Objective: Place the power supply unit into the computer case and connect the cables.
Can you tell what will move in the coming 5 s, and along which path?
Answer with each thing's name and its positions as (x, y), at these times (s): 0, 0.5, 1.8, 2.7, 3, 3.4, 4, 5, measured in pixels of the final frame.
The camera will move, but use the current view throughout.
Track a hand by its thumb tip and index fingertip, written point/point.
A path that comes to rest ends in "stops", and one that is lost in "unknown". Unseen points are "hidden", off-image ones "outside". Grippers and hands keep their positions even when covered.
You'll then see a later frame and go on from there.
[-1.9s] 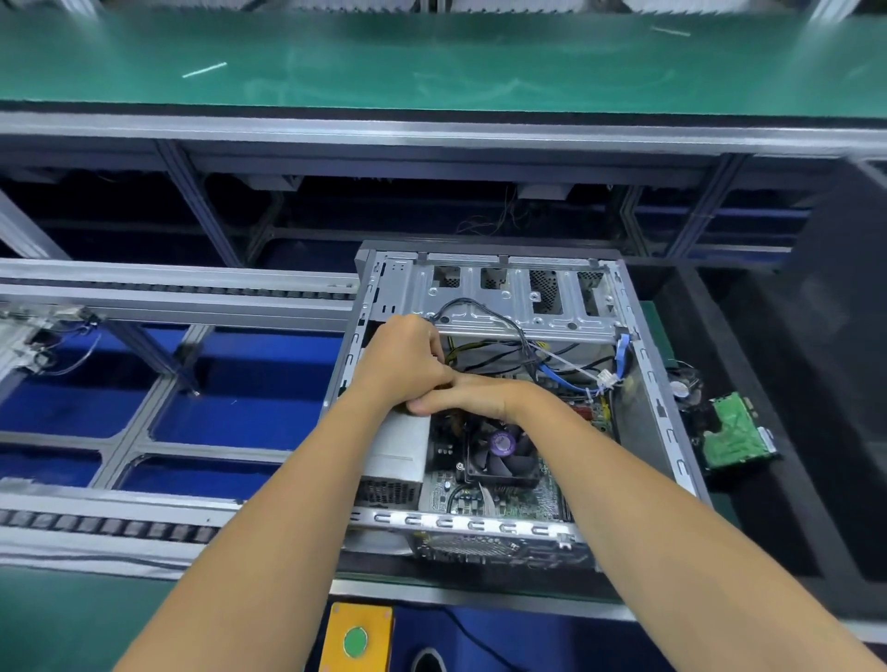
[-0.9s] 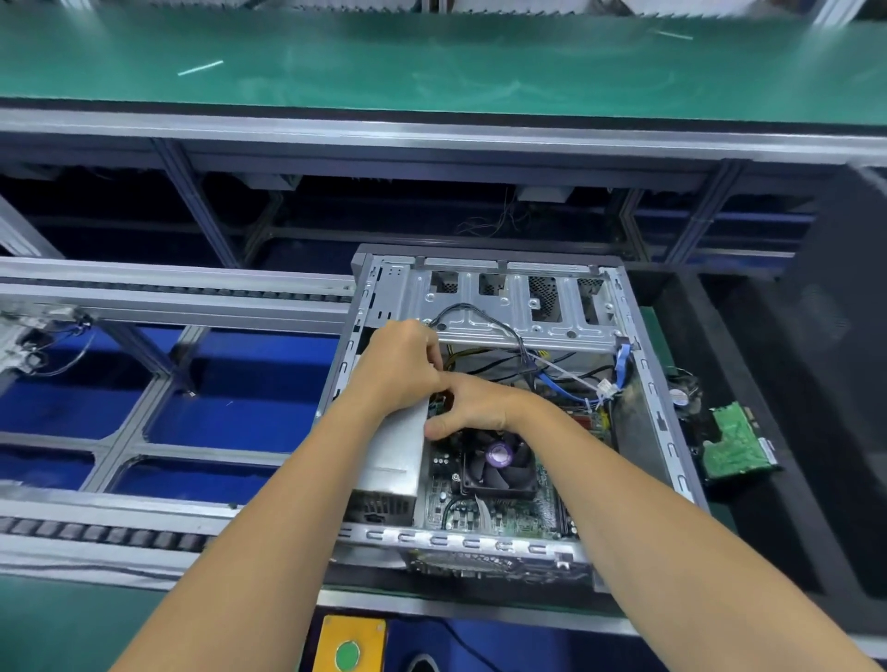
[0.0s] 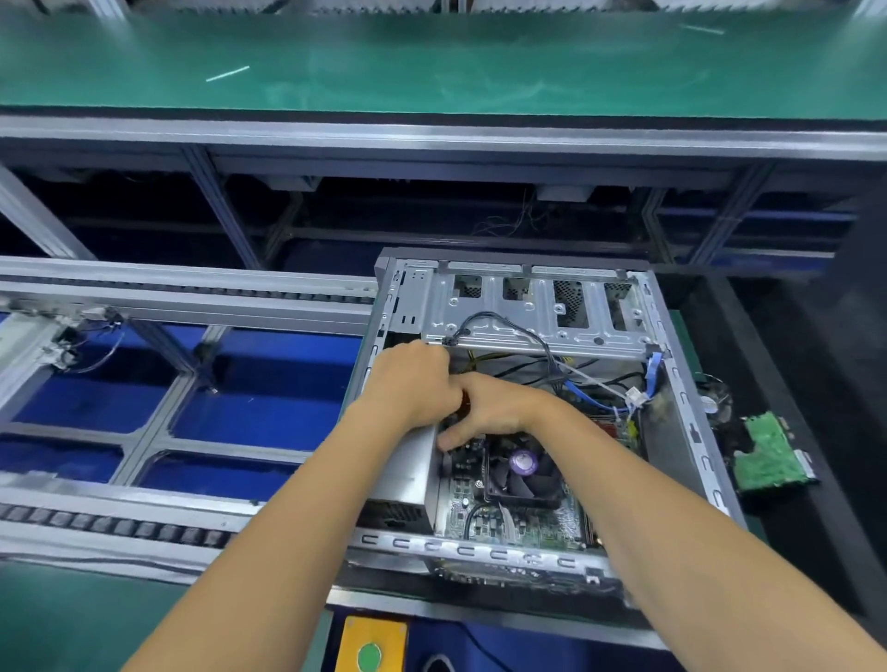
left hand: (447, 376)/(438, 375) (441, 381)/(436, 381) (467, 377)/(440, 378) (447, 381)/(433, 379) (448, 371)/(431, 382) (448, 364)/(427, 381) (446, 372)/(429, 382) (458, 374)/(432, 385)
right hand: (436, 443)/(427, 410) (430, 439)/(431, 396) (433, 453)/(425, 427) (435, 430)/(431, 417) (435, 431)/(430, 425) (435, 423)/(434, 422) (437, 466)/(422, 434) (430, 464)/(423, 419)

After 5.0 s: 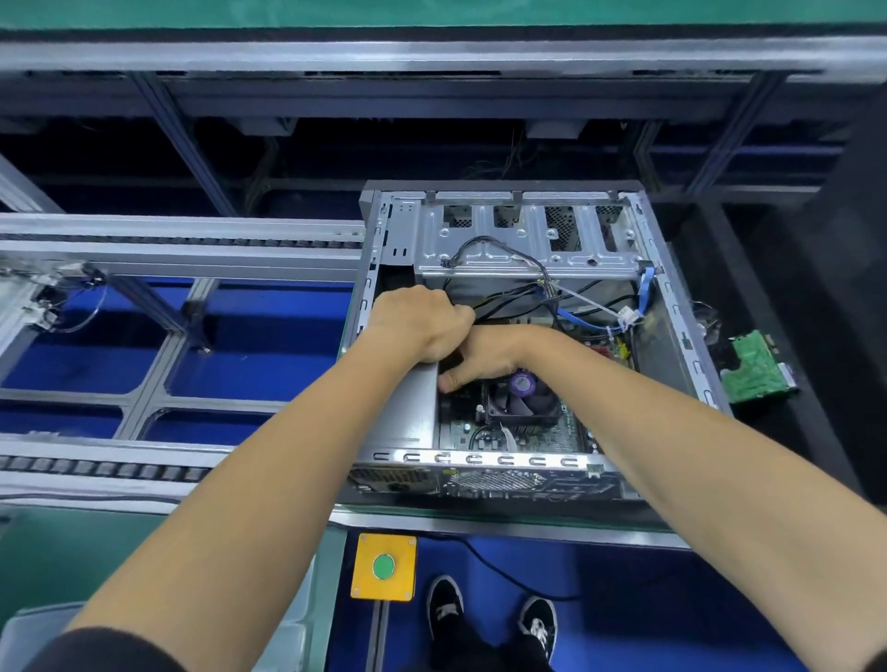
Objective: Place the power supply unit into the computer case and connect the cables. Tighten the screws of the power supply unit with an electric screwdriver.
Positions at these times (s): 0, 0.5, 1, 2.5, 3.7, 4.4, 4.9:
grey metal power supply unit: (402, 399) (404, 392) (403, 379) (402, 386) (424, 397) stops
black corded electric screwdriver: hidden hidden hidden hidden (690, 357) (841, 368) (851, 381)
left hand: (456, 298)/(430, 314) (452, 311)/(432, 313) (412, 348)/(412, 339) (406, 380)/(428, 372) (707, 391)/(673, 343) (813, 345)/(838, 338) (723, 426)/(717, 420)
right hand: (432, 388)/(422, 349) (442, 389)/(448, 367) (443, 351)/(439, 358) (417, 337)/(424, 313) (811, 364)/(791, 371) (813, 316)/(793, 322) (825, 375)/(821, 345)

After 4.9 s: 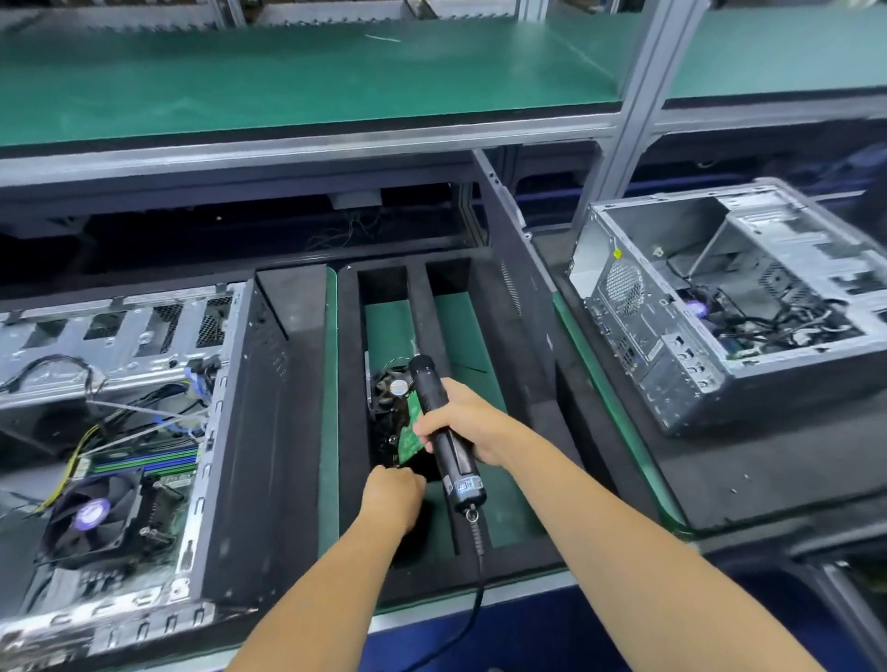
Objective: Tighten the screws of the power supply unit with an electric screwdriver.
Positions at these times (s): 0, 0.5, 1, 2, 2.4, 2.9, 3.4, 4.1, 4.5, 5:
black corded electric screwdriver: (443, 432) (441, 434) (434, 420) (449, 440) (448, 433) (454, 433) (432, 419) (388, 401) (336, 413) (107, 566)
left hand: (399, 488)/(406, 480) (404, 489)/(416, 481) (412, 462)/(412, 463) (393, 483)/(405, 478) (403, 487)/(412, 488) (420, 492)/(421, 490) (365, 355)/(369, 350) (314, 285)/(321, 300) (271, 280)/(283, 296) (104, 349)/(115, 363)
right hand: (418, 433)/(419, 402) (415, 430)/(419, 395) (408, 425)/(403, 385) (426, 440)/(420, 400) (423, 429)/(420, 392) (428, 429)/(422, 389) (408, 428)/(384, 377) (348, 411)/(325, 345) (287, 433)/(283, 349) (24, 596)/(68, 437)

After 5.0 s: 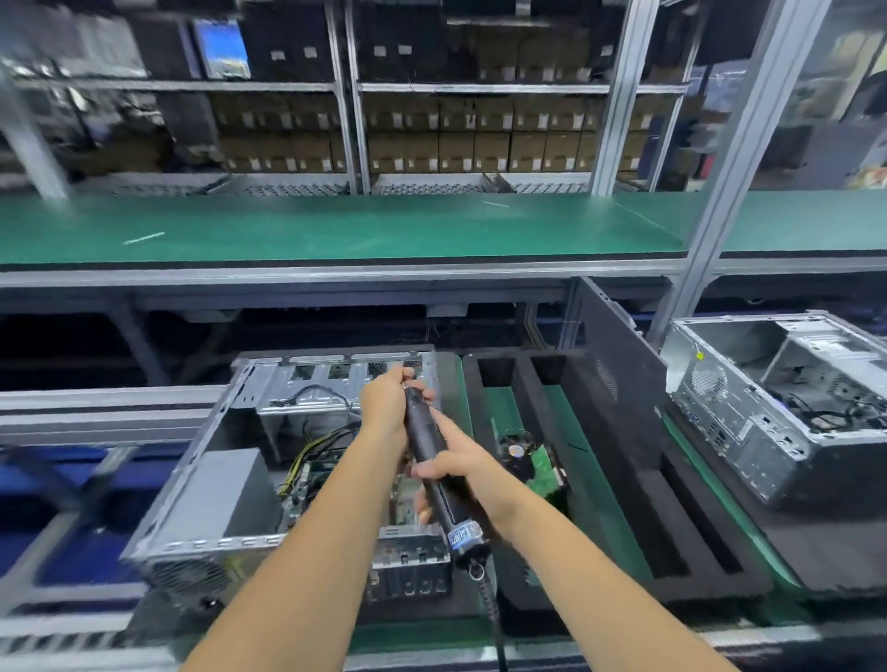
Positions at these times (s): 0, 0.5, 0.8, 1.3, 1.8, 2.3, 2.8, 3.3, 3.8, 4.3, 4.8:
black corded electric screwdriver: (441, 474) (244, 627) outside outside outside outside outside outside outside outside outside
left hand: (399, 370)/(411, 377) (239, 471)/(252, 480) (159, 513)/(173, 525) (132, 502)/(164, 484) (136, 529)/(180, 511) (132, 529)/(177, 509) (86, 550)/(68, 577) (144, 588)/(144, 589) (129, 581)/(146, 583) stops
right hand: (417, 474)/(414, 405) (198, 645)/(221, 540) outside/(99, 607) outside/(87, 671) outside/(118, 655) outside/(116, 653) outside/(97, 667) outside outside outside outside

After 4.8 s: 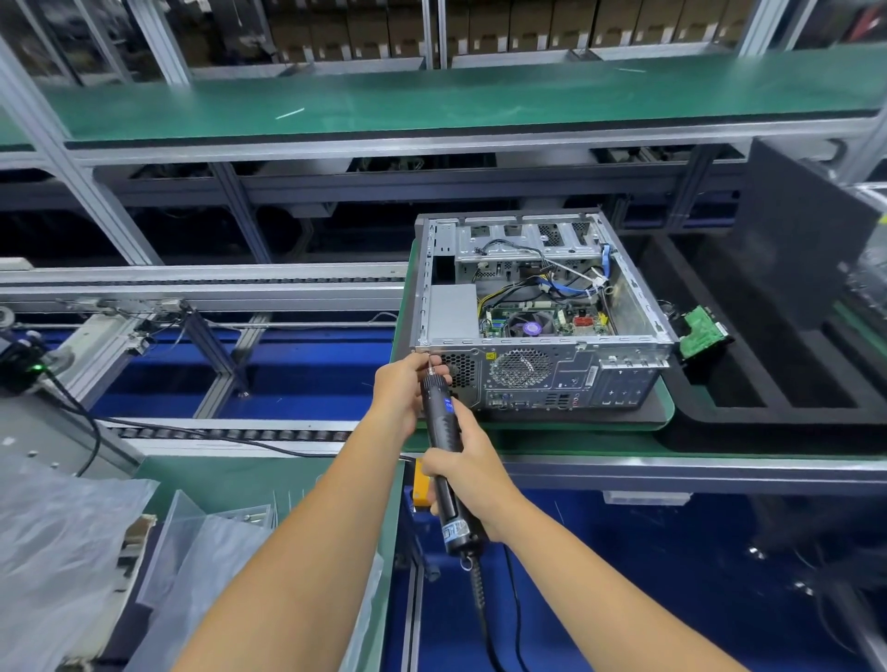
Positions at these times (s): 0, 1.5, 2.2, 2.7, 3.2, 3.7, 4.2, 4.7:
black corded electric screwdriver: (449, 460) (450, 455) (469, 460) (515, 462) (676, 377) (768, 323) (773, 306) (767, 314)
left hand: (430, 359)/(439, 363) (433, 358)/(436, 361) (426, 355)/(437, 367) (461, 371)/(481, 384) (611, 289)/(623, 312) (711, 268)/(724, 280) (701, 344)/(696, 351) (687, 372)/(690, 365)
right hand: (422, 463)/(427, 396) (416, 455)/(425, 405) (436, 462)/(441, 417) (485, 458)/(481, 425) (652, 378)/(640, 327) (753, 322)/(739, 288) (758, 304)/(746, 276) (752, 314)/(735, 287)

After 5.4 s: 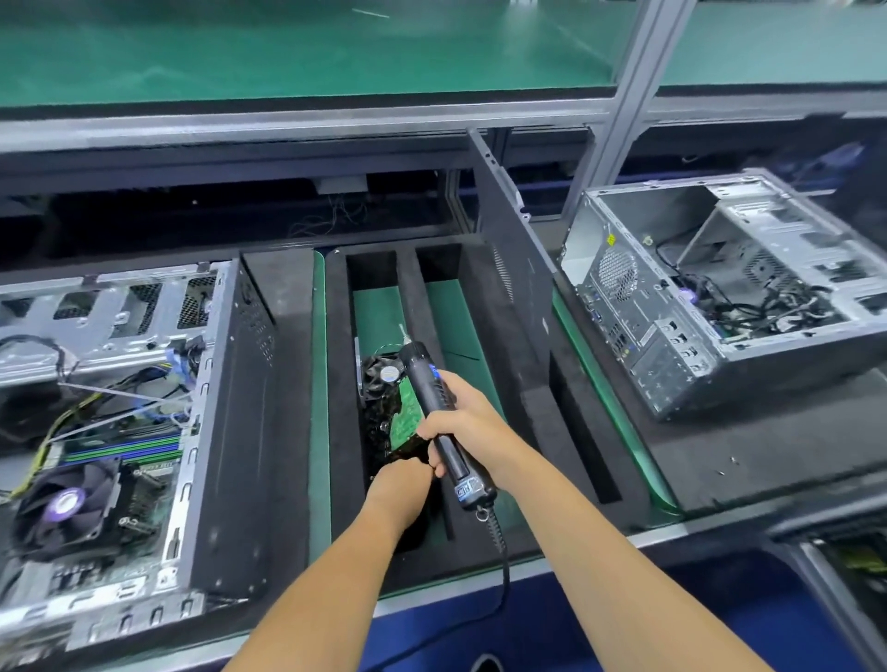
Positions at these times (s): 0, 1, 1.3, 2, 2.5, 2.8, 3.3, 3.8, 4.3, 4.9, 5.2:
black corded electric screwdriver: (443, 424) (434, 409) (422, 399) (351, 435) (293, 536) outside outside outside outside outside outside
left hand: (409, 470)/(421, 451) (400, 427)/(417, 433) (357, 310)/(373, 310) (306, 274)/(321, 292) (226, 337)/(239, 361) (115, 408)/(137, 428) outside outside outside outside outside
right hand: (418, 432)/(412, 376) (407, 419)/(402, 361) (392, 407)/(383, 344) (314, 447)/(307, 372) (238, 563)/(268, 430) outside/(128, 537) outside outside outside outside outside

